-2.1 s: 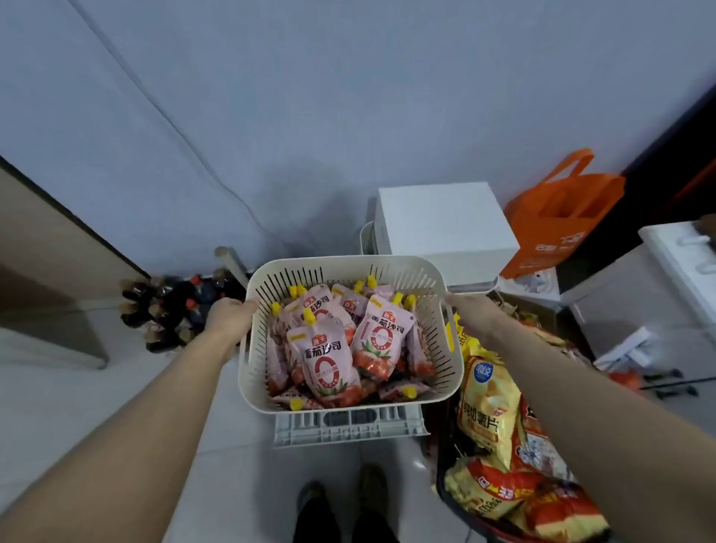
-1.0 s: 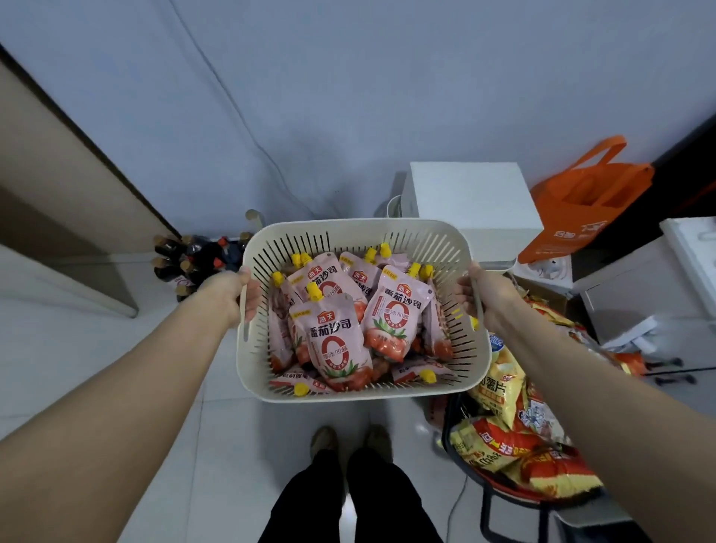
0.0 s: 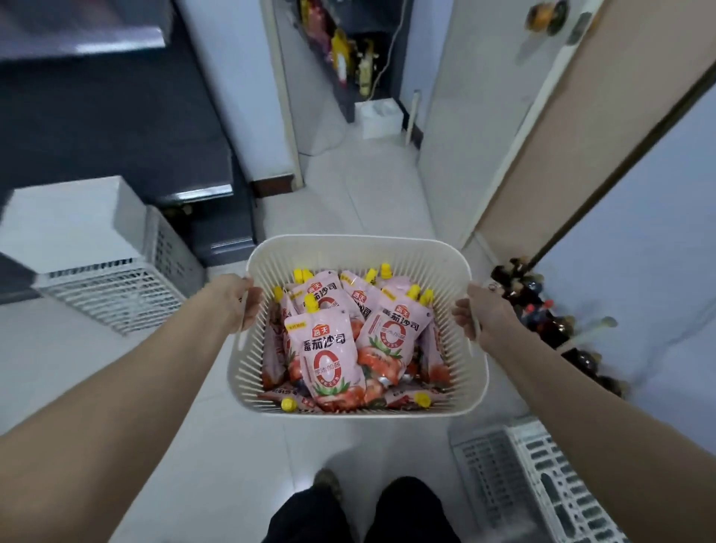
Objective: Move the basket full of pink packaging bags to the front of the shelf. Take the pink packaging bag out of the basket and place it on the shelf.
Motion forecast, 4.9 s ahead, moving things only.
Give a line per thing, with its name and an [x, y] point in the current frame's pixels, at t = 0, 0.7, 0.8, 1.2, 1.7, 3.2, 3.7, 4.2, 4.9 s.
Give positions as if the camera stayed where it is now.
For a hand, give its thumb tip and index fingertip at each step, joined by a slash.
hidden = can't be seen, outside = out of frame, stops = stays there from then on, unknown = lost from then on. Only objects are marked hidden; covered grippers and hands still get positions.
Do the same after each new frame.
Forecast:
white slotted plastic basket: [358, 325] [133, 271] [106, 265] [36, 225] [21, 187] [52, 178] stops
pink ketchup pouch: [327, 359] [327, 359] [327, 359] [327, 359] [327, 359] outside outside outside outside
pink ketchup pouch: [392, 336] [392, 336] [392, 336] [392, 336] [392, 336] [55, 174] [53, 173] outside outside
left hand: [251, 280]/[261, 293] outside outside outside outside outside outside outside outside
right hand: [468, 284]/[459, 302] [174, 171]/[169, 187] [146, 165]/[138, 179] [63, 125]/[58, 139] [42, 110]/[31, 122] [39, 155]/[69, 150] [54, 147]/[63, 152] outside outside

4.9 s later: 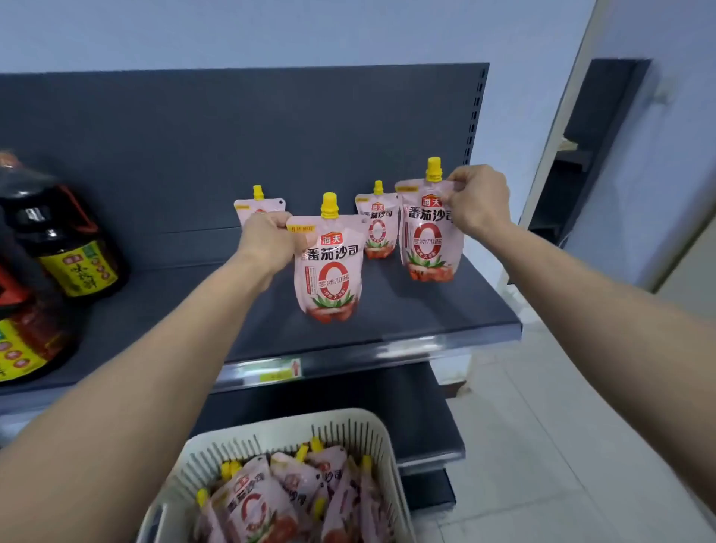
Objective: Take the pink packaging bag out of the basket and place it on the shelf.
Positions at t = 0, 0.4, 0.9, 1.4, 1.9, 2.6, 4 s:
pink ketchup pouch: [330, 269] [354, 262] [345, 263] [329, 264] [311, 252] [305, 273] [325, 237]
pink ketchup pouch: [428, 231] [449, 211] [424, 223] stops
left hand: [315, 238]/[313, 235] [372, 220]/[372, 217] [367, 219]/[367, 216] [346, 222]/[347, 218] [317, 214]/[323, 208] [295, 248]/[298, 251] outside
right hand: [446, 188]/[443, 190] [471, 176]/[462, 181] [444, 196]/[434, 196] [440, 197]/[432, 190] [433, 182]/[422, 167] [382, 244]/[372, 246] [262, 488]/[273, 492]

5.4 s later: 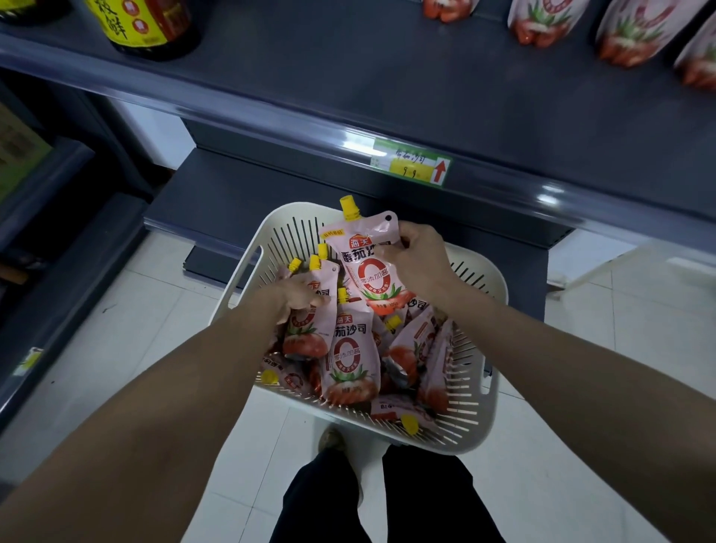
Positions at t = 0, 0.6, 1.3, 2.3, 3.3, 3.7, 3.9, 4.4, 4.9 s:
pink ketchup pouch: [310, 316] [315, 321] [540, 72] [645, 46] [653, 37] [668, 32] stops
pink ketchup pouch: [373, 266] [388, 247] [657, 65] [693, 87] [692, 86] outside outside stops
left hand: [332, 302]/[306, 276] [332, 303]/[315, 294] [571, 13]/outside outside [692, 10]/outside [665, 6]/outside outside [371, 231]/[371, 218] [336, 330]/[313, 323]
right hand: [377, 248]/[371, 235] [400, 230]/[393, 214] outside outside outside outside outside [442, 244]/[438, 242] [409, 318]/[412, 325]

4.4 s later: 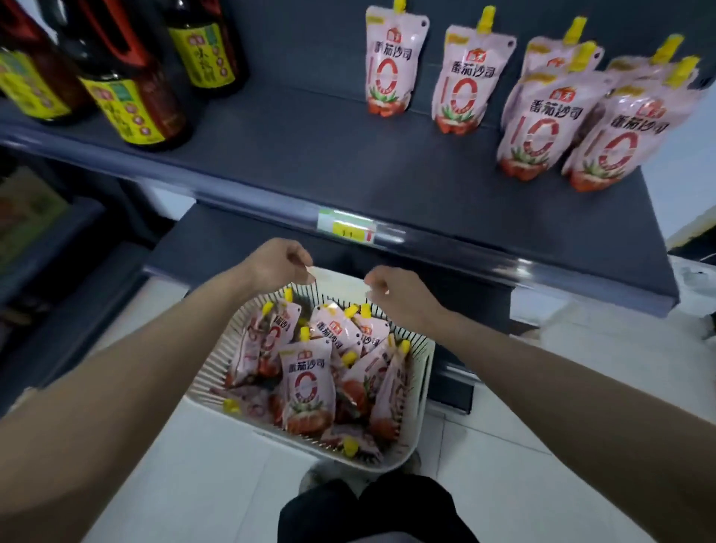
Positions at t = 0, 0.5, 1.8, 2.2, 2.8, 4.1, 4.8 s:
pink ketchup pouch: [307, 386] [304, 387] [294, 362] [291, 363] [268, 352] [456, 151] [543, 159]
pink ketchup pouch: [362, 378] [362, 378] [351, 387] [343, 383] [312, 389] [586, 147] [631, 173]
left hand: [312, 281]/[313, 270] [293, 365]/[276, 358] [283, 346]/[257, 313] [277, 343]/[261, 318] [260, 346]/[253, 324] [434, 130]/[442, 114] [530, 139]/[531, 121]
right hand: [370, 291]/[371, 289] [361, 353]/[362, 360] [381, 351]/[378, 358] [349, 344]/[349, 338] [323, 370]/[329, 357] [620, 139]/[617, 136] [678, 151]/[665, 146]

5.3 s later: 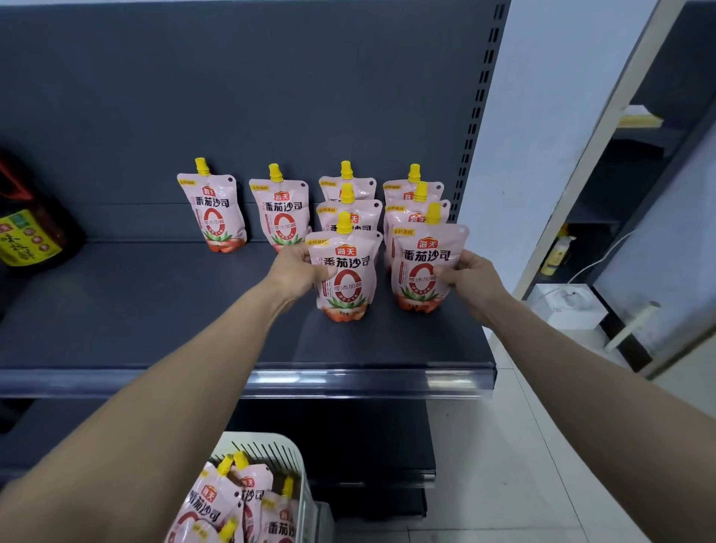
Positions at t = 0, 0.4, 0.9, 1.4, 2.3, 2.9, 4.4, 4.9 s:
pink ketchup pouch: [345, 275] [344, 275] [339, 257] stops
pink ketchup pouch: [425, 268] [425, 267] [417, 251] stops
pink ketchup pouch: [204, 532] [204, 532] [204, 532] [204, 532] outside outside [336, 289] [347, 297]
pink ketchup pouch: [207, 498] [207, 498] [207, 498] [207, 498] [193, 510] [184, 509] [442, 306] [446, 310]
left hand: [333, 273]/[335, 257] [334, 274]/[332, 257] [288, 279]/[278, 267] [144, 494]/[140, 483] outside outside [301, 295]/[302, 295] [324, 300]/[325, 303]
right hand: [437, 275]/[433, 259] [445, 279]/[448, 260] [421, 261]/[424, 246] [206, 476]/[205, 470] [229, 504]/[235, 497] [182, 513]/[207, 504] [460, 264]/[453, 254] [457, 275]/[449, 270]

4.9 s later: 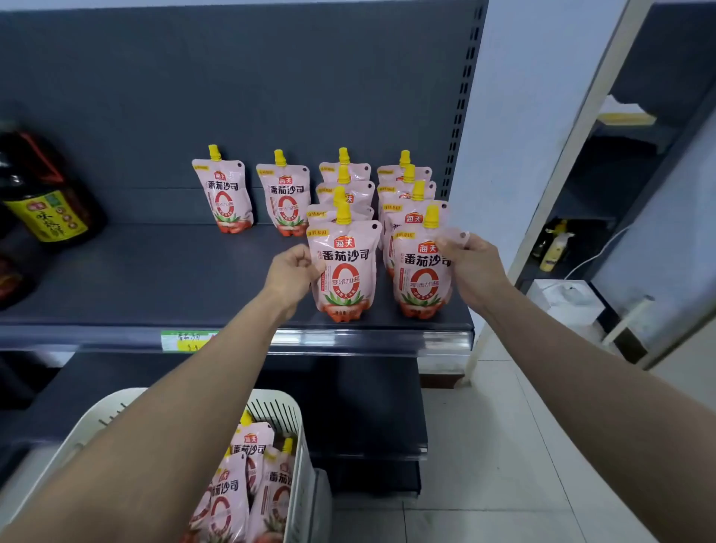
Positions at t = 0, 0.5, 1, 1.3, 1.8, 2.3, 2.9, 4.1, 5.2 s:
pink ketchup pouch: [154, 472] [154, 472] [154, 472] [154, 472] [154, 472] [154, 472] [156, 475] [171, 479] [171, 221]
pink ketchup pouch: [225, 502] [225, 502] [225, 502] [225, 502] [225, 502] [225, 502] [219, 510] [177, 419] [224, 192]
left hand: [321, 267]/[321, 267] [328, 281]/[332, 263] [334, 278]/[333, 259] [323, 279]/[315, 263] [185, 374]/[185, 363] [110, 496]/[111, 482] [127, 490]/[131, 482] [153, 474]/[161, 454] [139, 199]/[140, 186]
right hand: [437, 243]/[430, 238] [426, 267]/[423, 254] [453, 267]/[461, 252] [458, 254]/[459, 243] [221, 367]/[218, 363] [201, 480]/[222, 474] [223, 489]/[238, 478] [195, 390]/[191, 384] [245, 166]/[232, 163]

